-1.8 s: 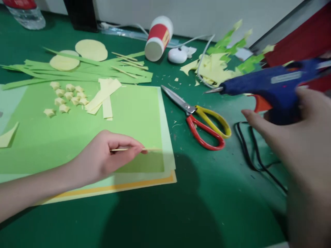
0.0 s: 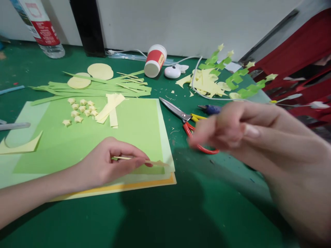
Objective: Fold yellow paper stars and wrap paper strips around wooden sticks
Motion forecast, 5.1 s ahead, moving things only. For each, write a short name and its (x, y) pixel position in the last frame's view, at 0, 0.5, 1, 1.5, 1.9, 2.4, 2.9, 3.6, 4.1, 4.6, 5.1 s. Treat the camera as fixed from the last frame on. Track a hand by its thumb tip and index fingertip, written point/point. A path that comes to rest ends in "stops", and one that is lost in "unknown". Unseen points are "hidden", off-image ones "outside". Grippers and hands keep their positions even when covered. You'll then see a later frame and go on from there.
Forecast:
wooden stick wrapped in yellow paper: (140, 161) (140, 162) (141, 163) (138, 154) (142, 162) (147, 171) (147, 173) (146, 172) (147, 171) (150, 169) (148, 164)
left hand: (144, 161)/(151, 169) (145, 162)/(152, 170) (144, 162)/(151, 171) (137, 156)/(145, 162) (141, 162)/(151, 169) (145, 172)/(152, 179) (144, 174)/(155, 182) (145, 171)/(153, 183) (147, 171)/(155, 184) (153, 165)/(156, 183) (150, 162)/(154, 180)
right hand: (225, 128)/(216, 143) (203, 158)/(205, 174) (178, 137)/(177, 147) (178, 137)/(183, 145) (168, 169)/(168, 164) (167, 178)/(168, 177) (168, 178)/(167, 180) (169, 168)/(172, 170) (173, 169)/(189, 190) (176, 175)/(185, 195) (173, 169)/(184, 149)

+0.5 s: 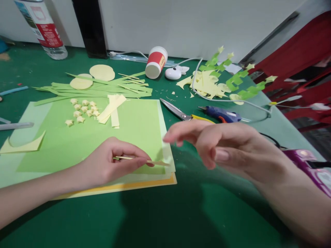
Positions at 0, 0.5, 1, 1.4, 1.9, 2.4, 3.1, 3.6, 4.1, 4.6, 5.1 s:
wooden stick wrapped in yellow paper: (141, 161) (143, 162) (140, 153) (143, 161) (149, 170) (148, 172) (148, 170) (148, 170) (151, 168) (149, 163) (150, 164)
left hand: (147, 161)/(153, 169) (146, 161)/(153, 171) (139, 155)/(147, 161) (142, 161)/(152, 168) (146, 170)/(153, 178) (146, 173)/(157, 181) (146, 170)/(155, 182) (149, 169)/(156, 182) (155, 163)/(157, 182) (152, 161)/(156, 179) (152, 161)/(156, 178)
right hand: (203, 156)/(205, 172) (179, 137)/(178, 146) (179, 137)/(184, 145) (169, 168)/(169, 163) (168, 177)/(170, 176) (169, 177)/(168, 178) (170, 167)/(173, 168) (174, 168)/(190, 188) (177, 174)/(186, 193) (174, 167)/(186, 148) (167, 160)/(181, 166)

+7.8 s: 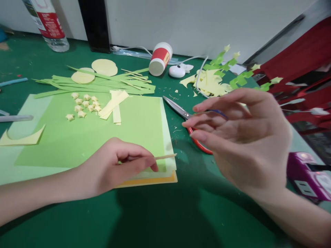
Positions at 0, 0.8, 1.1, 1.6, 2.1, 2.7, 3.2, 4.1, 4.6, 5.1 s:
wooden stick wrapped in yellow paper: (154, 158) (150, 152) (150, 151) (148, 141) (147, 137) (146, 137) (147, 138) (124, 126) (113, 119) (113, 119)
left hand: (152, 161)/(156, 176) (151, 154)/(151, 165) (152, 154)/(152, 165) (145, 143)/(149, 159) (141, 138)/(145, 156) (142, 139)/(144, 157) (142, 140)/(145, 157) (129, 131)/(129, 128) (204, 112)/(201, 113) (203, 110)/(198, 119)
right hand: (193, 136)/(225, 104) (196, 102)/(202, 96) (201, 110)/(202, 102) (199, 117)/(208, 136) (197, 108)/(198, 99) (207, 98)/(204, 100) (193, 114)/(204, 103) (192, 119)/(193, 103) (194, 126)/(193, 110) (199, 123)/(205, 111)

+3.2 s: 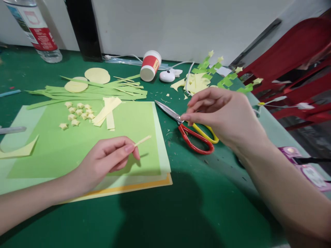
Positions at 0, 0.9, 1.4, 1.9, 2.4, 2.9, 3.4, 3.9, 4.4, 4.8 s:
wooden stick wrapped in yellow paper: (134, 145) (116, 134) (102, 129) stops
left hand: (133, 146)/(137, 163) (122, 137)/(122, 135) (187, 118)/(185, 119) (184, 117)/(182, 124) (186, 121)/(183, 122) (176, 117)/(184, 120) (181, 119)/(186, 122) (182, 114)/(182, 119) (191, 130)/(195, 123) (185, 128)/(190, 129)
right hand: (180, 119)/(189, 108) (179, 124)/(178, 109) (180, 130)/(175, 118) (184, 128)/(185, 118) (181, 131)/(181, 125) (184, 131)/(181, 120) (186, 134)/(185, 121) (186, 137)/(202, 122) (196, 120)/(210, 118) (189, 126)/(193, 122)

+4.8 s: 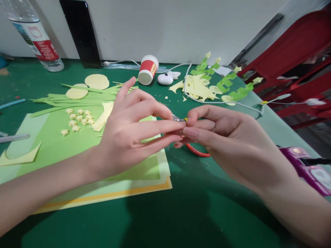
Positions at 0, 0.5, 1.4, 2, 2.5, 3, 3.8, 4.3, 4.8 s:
left hand: (178, 134)/(182, 136) (177, 133)/(182, 138) (177, 124)/(185, 125) (169, 129)/(166, 134) (170, 123)/(172, 125) (169, 124)/(167, 125) (165, 116)/(157, 124) (173, 138)/(153, 137) (165, 140)/(154, 148)
right hand: (181, 133)/(185, 129) (193, 131)/(193, 130) (227, 100)/(218, 106) (219, 121)/(196, 108) (186, 114)/(174, 111) (210, 108)/(192, 97) (221, 89)/(213, 88) (174, 130)/(161, 144) (159, 158)/(162, 177)

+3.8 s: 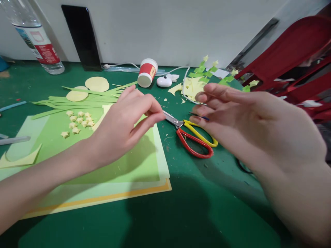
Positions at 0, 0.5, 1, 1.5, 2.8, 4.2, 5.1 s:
wooden stick wrapped in yellow paper: (100, 139) (100, 139) (100, 139) (100, 139) (100, 139) (111, 138) hidden
left hand: (164, 118)/(157, 126) (172, 140)/(152, 139) (164, 142)/(154, 150) (176, 146)/(163, 125) (173, 152)/(169, 152) (108, 141)/(109, 140) (138, 159)/(140, 161)
right hand: (217, 93)/(209, 92) (172, 132)/(160, 146) (158, 160)/(162, 179) (180, 114)/(183, 117) (173, 156)/(180, 156) (172, 128)/(164, 125) (173, 159)/(181, 186)

